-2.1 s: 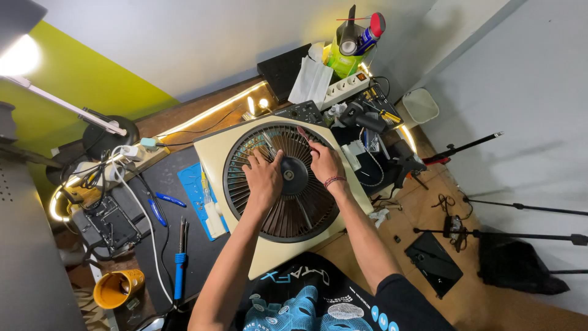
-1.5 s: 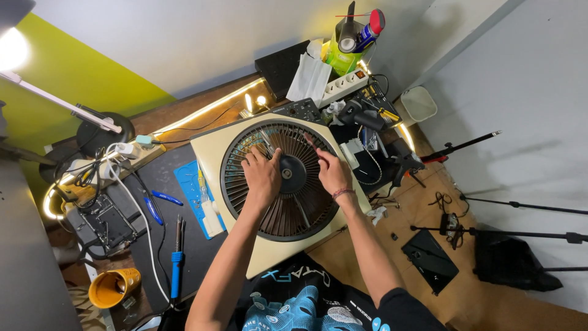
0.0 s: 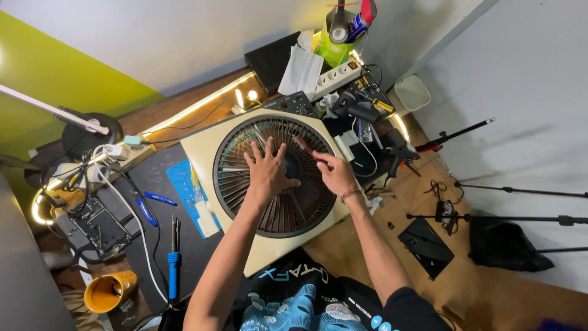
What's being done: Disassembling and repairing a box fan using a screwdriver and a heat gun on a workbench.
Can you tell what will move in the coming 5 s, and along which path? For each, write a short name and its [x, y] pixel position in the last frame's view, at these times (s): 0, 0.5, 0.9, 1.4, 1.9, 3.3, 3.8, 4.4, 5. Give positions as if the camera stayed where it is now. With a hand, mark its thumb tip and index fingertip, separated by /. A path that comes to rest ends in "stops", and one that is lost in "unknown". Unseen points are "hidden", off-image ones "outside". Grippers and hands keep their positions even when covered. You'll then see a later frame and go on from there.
red toothbrush: [308, 150] [302, 159] [301, 150] [310, 146] [310, 147] [325, 145] [307, 161] [317, 150] [315, 133]
left hand: [299, 184]/[283, 145] [294, 189]/[279, 145] [297, 186]/[274, 145] [298, 186]/[273, 147] [298, 186]/[274, 146] [301, 183]/[274, 146] [301, 180]/[268, 148] [292, 177]/[255, 155] [271, 171]/[261, 143]
right hand: [318, 165]/[310, 154] [313, 171]/[304, 161] [314, 164]/[305, 154] [324, 161]/[316, 152] [321, 163]/[315, 153] [330, 161]/[326, 149] [320, 177]/[312, 167] [327, 168]/[321, 155] [321, 147]/[317, 135]

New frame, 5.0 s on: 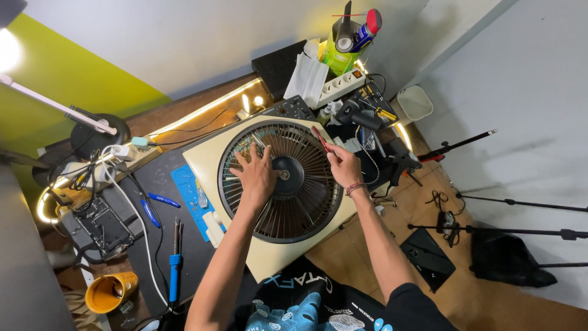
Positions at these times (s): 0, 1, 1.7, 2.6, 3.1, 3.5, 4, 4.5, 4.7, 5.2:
beige box fan: [278, 184] [278, 184] [278, 184] [279, 189] [283, 186] [284, 184] [262, 193] [259, 204] [249, 205] [229, 203]
red toothbrush: [322, 141] [287, 122] [295, 135] [349, 150] [365, 138] [373, 131] [360, 142] [343, 167] [332, 170] [296, 149]
left hand: [278, 177]/[268, 149] [275, 175]/[267, 147] [275, 174]/[267, 145] [269, 183]/[261, 159] [343, 168]/[337, 144] [366, 160]/[355, 128] [340, 171]/[332, 142] [326, 184]/[317, 154] [315, 180]/[306, 155] [277, 187]/[267, 159]
right hand: [327, 154]/[324, 143] [295, 135]/[290, 126] [303, 150]/[299, 142] [339, 169]/[351, 173] [346, 166]/[362, 167] [354, 166]/[368, 160] [349, 171]/[353, 174] [312, 205]/[329, 194] [292, 215]/[315, 195] [268, 189]/[282, 177]

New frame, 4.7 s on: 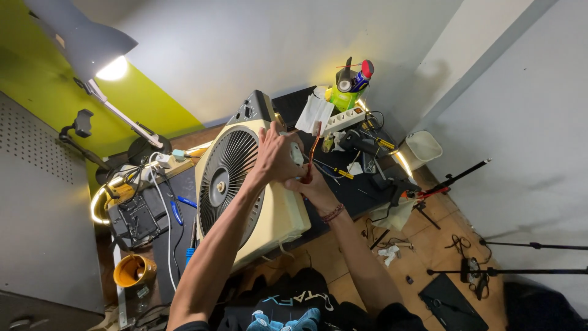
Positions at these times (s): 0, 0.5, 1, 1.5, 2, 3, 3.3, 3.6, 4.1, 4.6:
beige box fan: [251, 184] [234, 175] [266, 166] [264, 157] [259, 151] [260, 143] [281, 144] [300, 146] [309, 145] [318, 158]
red toothbrush: [312, 150] [289, 141] [321, 135] [318, 120] [309, 93] [313, 98] [351, 98] [378, 106] [394, 104] [390, 123]
left hand: [305, 170]/[298, 150] [268, 152]/[261, 130] [297, 134]/[283, 109] [291, 134]/[275, 104] [273, 121]/[254, 78] [273, 117]/[253, 76] [310, 119]/[289, 80] [338, 122]/[318, 88] [351, 129]/[338, 94] [364, 140]/[357, 112]
right hand: [279, 181]/[300, 173] [266, 170]/[279, 165] [292, 166]/[310, 153] [295, 146]/[313, 145] [285, 118]/[302, 117] [286, 116]/[305, 119] [319, 119]/[338, 123] [343, 123]/[361, 130] [352, 125]/[374, 130] [370, 153]/[383, 146]

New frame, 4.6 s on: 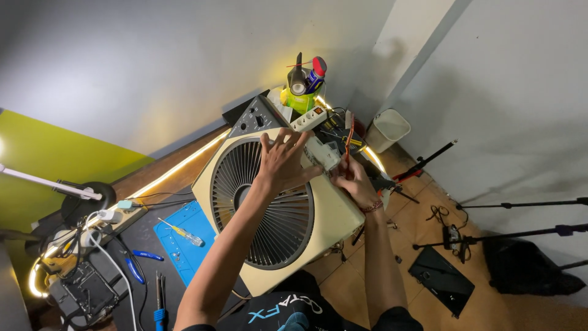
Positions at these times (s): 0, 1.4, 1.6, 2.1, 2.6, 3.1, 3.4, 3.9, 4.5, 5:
beige box fan: [276, 198] [264, 204] [264, 205] [261, 206] [240, 202] [187, 209] [156, 218] [124, 244] [137, 220] [150, 198]
red toothbrush: [348, 143] [344, 146] [342, 149] [343, 151] [347, 124] [325, 126] [286, 155] [222, 202] [221, 191] [221, 183]
left hand: [322, 170]/[310, 138] [310, 165]/[311, 164] [320, 138]/[315, 138] [331, 158]/[322, 151] [289, 169]/[298, 136] [197, 173]/[199, 169] [164, 187]/[161, 180] [121, 211]/[106, 200] [131, 193]/[131, 183] [146, 183]/[151, 173]
right hand: [332, 179]/[344, 170] [325, 182]/[337, 173] [333, 177]/[337, 172] [326, 179]/[326, 172] [321, 143]/[332, 150] [305, 147]/[316, 146] [223, 188]/[235, 189] [213, 212]/[222, 219] [223, 190]/[229, 183] [234, 191]/[228, 186]

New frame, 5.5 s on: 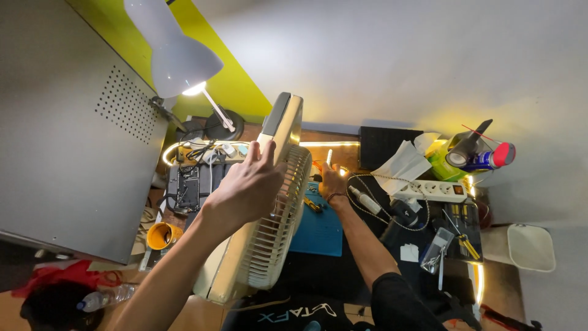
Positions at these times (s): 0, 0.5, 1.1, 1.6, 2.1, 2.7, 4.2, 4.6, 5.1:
beige box fan: [260, 202] [256, 201] [265, 204] [258, 203] [225, 204] [239, 221] [297, 240] stops
red toothbrush: [318, 167] [319, 133] [324, 161] [305, 208] [310, 220] [318, 236] [382, 247] stops
black USB hub with small light and cable: [335, 169] [343, 142] [340, 153] stops
left hand: [260, 192]/[267, 182] [253, 191]/[266, 178] [284, 199]/[283, 173] [234, 211]/[233, 160] [171, 216]/[171, 176] [163, 239]/[155, 199] [239, 236]/[235, 215] [234, 235]/[235, 218] [235, 234]/[235, 222]
right hand: [326, 181]/[322, 173] [331, 151]/[329, 148] [307, 170]/[313, 179] [295, 212]/[287, 206] [271, 218]/[253, 221] [304, 233]/[292, 225] [351, 249]/[368, 260] stops

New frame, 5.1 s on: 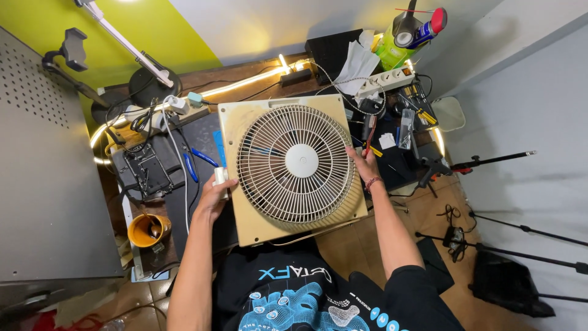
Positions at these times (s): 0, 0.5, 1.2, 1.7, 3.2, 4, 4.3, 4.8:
red toothbrush: [370, 136] [380, 121] [349, 91] [409, 79] [433, 89] [450, 83] [448, 82] [441, 81]
small clear spray bottle: hidden hidden hidden [374, 88] [406, 97] [422, 92] [423, 90] [416, 91]
left hand: [240, 181]/[231, 172] [234, 150]/[220, 134] [349, 138]/[354, 128] [388, 83]/[367, 85] [422, 65]/[423, 94] [441, 59]/[436, 86] [442, 55]/[436, 84] [431, 59]/[428, 86]
right hand: [348, 149]/[362, 156] [361, 135]/[371, 142] [352, 115]/[359, 110] [389, 92]/[402, 102] [436, 96]/[433, 117] [450, 95]/[451, 114] [449, 94]/[449, 113] [441, 95]/[443, 113]

